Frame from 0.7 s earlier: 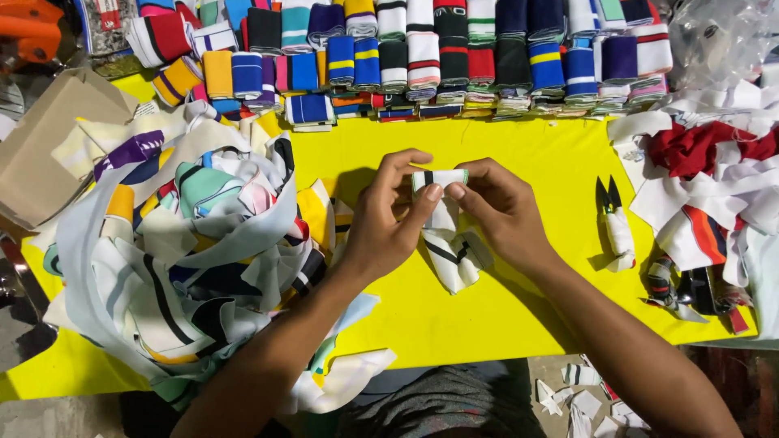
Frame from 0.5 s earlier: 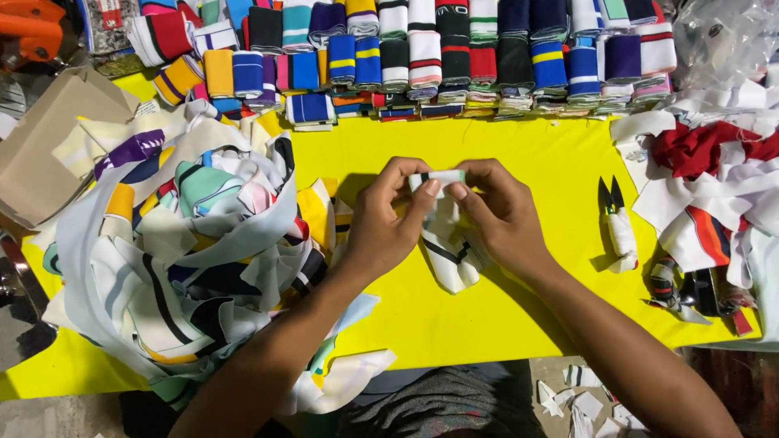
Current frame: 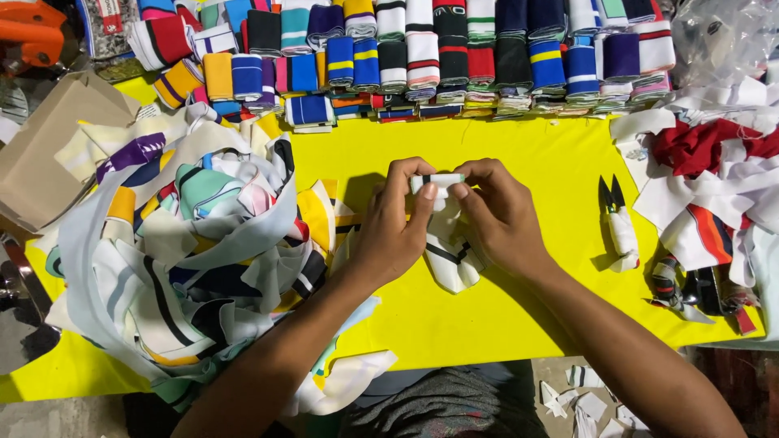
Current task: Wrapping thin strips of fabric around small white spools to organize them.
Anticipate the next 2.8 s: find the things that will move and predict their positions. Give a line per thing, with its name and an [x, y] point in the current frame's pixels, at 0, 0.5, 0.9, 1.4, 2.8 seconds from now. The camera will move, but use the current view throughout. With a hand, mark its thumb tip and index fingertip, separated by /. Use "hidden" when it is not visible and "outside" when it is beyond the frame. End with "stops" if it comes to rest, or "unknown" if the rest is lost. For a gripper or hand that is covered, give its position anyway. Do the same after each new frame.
left hand: [430, 187]/[431, 172] [430, 190]/[435, 176] [434, 195]/[437, 176] [414, 189]/[434, 183] [438, 199]/[435, 185]
right hand: [463, 192]/[454, 176] [460, 185]/[436, 160] [462, 191]/[454, 172] [470, 197]/[455, 179] [456, 195]/[445, 178]

